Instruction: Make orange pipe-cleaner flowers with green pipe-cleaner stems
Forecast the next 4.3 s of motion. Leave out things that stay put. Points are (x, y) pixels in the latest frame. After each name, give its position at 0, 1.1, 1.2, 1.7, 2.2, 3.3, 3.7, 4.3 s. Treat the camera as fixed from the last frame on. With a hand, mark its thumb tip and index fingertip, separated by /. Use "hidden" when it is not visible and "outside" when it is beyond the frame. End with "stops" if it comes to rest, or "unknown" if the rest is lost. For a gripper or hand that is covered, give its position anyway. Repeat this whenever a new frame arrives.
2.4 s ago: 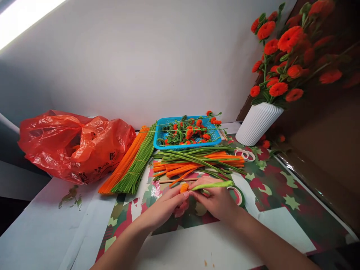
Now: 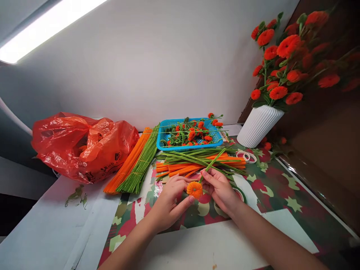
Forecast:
orange pipe-cleaner flower with green stem: (195, 188) (192, 180) (192, 180) (193, 181) (189, 186) (192, 189) (192, 189) (192, 181)
left hand: (194, 196)/(195, 196) (186, 185)/(185, 197) (186, 185)/(185, 197) (186, 187)/(185, 198) (192, 193)/(191, 182) (188, 193)/(197, 177) (190, 193)/(197, 176) (191, 191)/(182, 166)
right hand: (202, 171)/(202, 174) (199, 175)/(197, 177) (198, 174)/(196, 178) (202, 172)/(201, 177) (196, 183)/(195, 187) (193, 189)/(198, 186) (195, 186)/(198, 186) (198, 180)/(202, 177)

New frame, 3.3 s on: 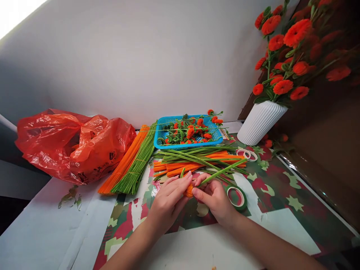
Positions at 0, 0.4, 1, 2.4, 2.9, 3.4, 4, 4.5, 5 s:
orange pipe-cleaner flower with green stem: (191, 190) (191, 189) (191, 181) (191, 184) (190, 183) (189, 184) (192, 187) stops
left hand: (187, 194)/(196, 178) (188, 194)/(196, 176) (190, 191)/(180, 166) (190, 187)/(185, 191) (188, 183)/(188, 184) (185, 182)/(185, 185) (187, 189)/(185, 184) (188, 189)/(184, 190) (186, 187)/(184, 188)
right hand: (192, 190)/(197, 187) (194, 186)/(197, 186) (197, 180)/(201, 177) (196, 182)/(198, 179) (195, 181)/(198, 178) (193, 184)/(195, 179) (197, 182)/(196, 180) (196, 183)/(196, 181) (191, 205)/(191, 179)

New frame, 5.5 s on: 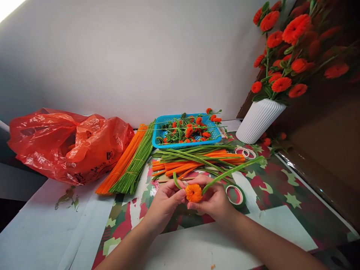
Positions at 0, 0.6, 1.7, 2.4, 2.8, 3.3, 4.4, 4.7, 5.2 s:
orange pipe-cleaner flower with green stem: (194, 193) (195, 192) (184, 176) (186, 179) (186, 182) (189, 198) (184, 194) (181, 193) (180, 194)
left hand: (187, 190)/(186, 191) (187, 189)/(185, 191) (176, 173)/(174, 175) (181, 178)/(181, 175) (181, 178)/(181, 178) (185, 188)/(188, 191) (185, 183)/(188, 193) (179, 180)/(183, 194) (177, 181)/(181, 194)
right hand: (186, 209)/(187, 186) (189, 203)/(190, 186) (197, 173)/(195, 179) (197, 176)/(196, 178) (194, 179)/(195, 182) (196, 188)/(195, 192) (190, 189)/(194, 170) (189, 192)/(187, 192) (185, 203)/(182, 202)

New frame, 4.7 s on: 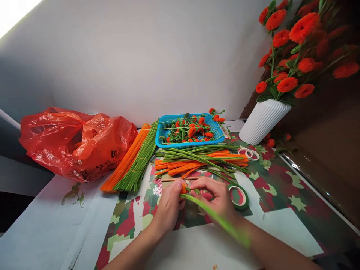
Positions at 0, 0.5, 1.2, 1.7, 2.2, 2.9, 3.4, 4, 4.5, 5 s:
orange pipe-cleaner flower with green stem: (184, 192) (183, 193) (187, 192) (190, 193) (190, 192) (191, 189) (193, 185) (193, 186) (194, 196) (201, 199)
left hand: (182, 179)/(186, 193) (180, 180)/(184, 193) (185, 183)/(189, 195) (188, 186)/(190, 197) (191, 188)/(199, 181) (192, 193)/(198, 183) (188, 190)/(191, 186) (190, 191)/(192, 185) (195, 203)/(199, 190) (192, 214)/(206, 214)
right hand: (192, 192)/(190, 192) (188, 202)/(185, 201) (192, 199)/(186, 203) (192, 195)/(192, 199) (191, 192)/(194, 197) (192, 189)/(198, 189) (195, 184)/(201, 186) (195, 186)/(200, 188) (195, 193)/(201, 191) (201, 202)/(198, 194)

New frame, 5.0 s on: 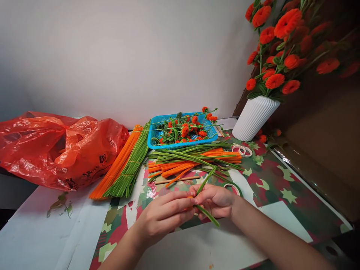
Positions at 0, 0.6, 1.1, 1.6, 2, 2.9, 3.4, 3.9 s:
orange pipe-cleaner flower with green stem: (195, 200) (187, 193) (184, 193) (188, 192) (187, 194) (182, 198) (180, 200) (186, 185)
left hand: (186, 216)/(200, 216) (185, 195)/(188, 195) (183, 192)/(185, 196) (186, 193)/(187, 198) (186, 189)/(183, 198) (183, 187)/(184, 193) (182, 188)/(183, 195) (180, 189)/(180, 195)
right hand: (195, 204)/(193, 195) (186, 192)/(189, 188) (187, 211)/(180, 202) (196, 178)/(196, 179) (189, 184)/(188, 185) (182, 203)/(182, 200) (189, 201)/(179, 206) (198, 193)/(185, 196)

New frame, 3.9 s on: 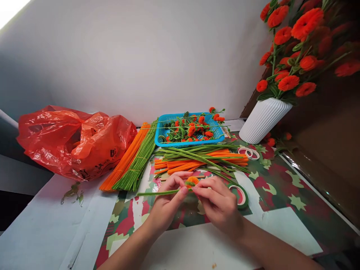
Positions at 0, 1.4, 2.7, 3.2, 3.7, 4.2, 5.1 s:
orange pipe-cleaner flower with green stem: (192, 183) (187, 183) (185, 182) (188, 185) (195, 202) (193, 198) (194, 196)
left hand: (187, 187)/(186, 192) (185, 186)/(186, 191) (182, 187)/(185, 192) (185, 188)/(187, 193) (195, 192)/(198, 193) (193, 194)/(191, 191) (194, 196)/(191, 197)
right hand: (203, 192)/(191, 193) (194, 189)/(189, 190) (195, 188)/(190, 191) (190, 191)/(189, 194) (191, 189)/(186, 187) (199, 196)/(197, 196) (197, 195)/(198, 196)

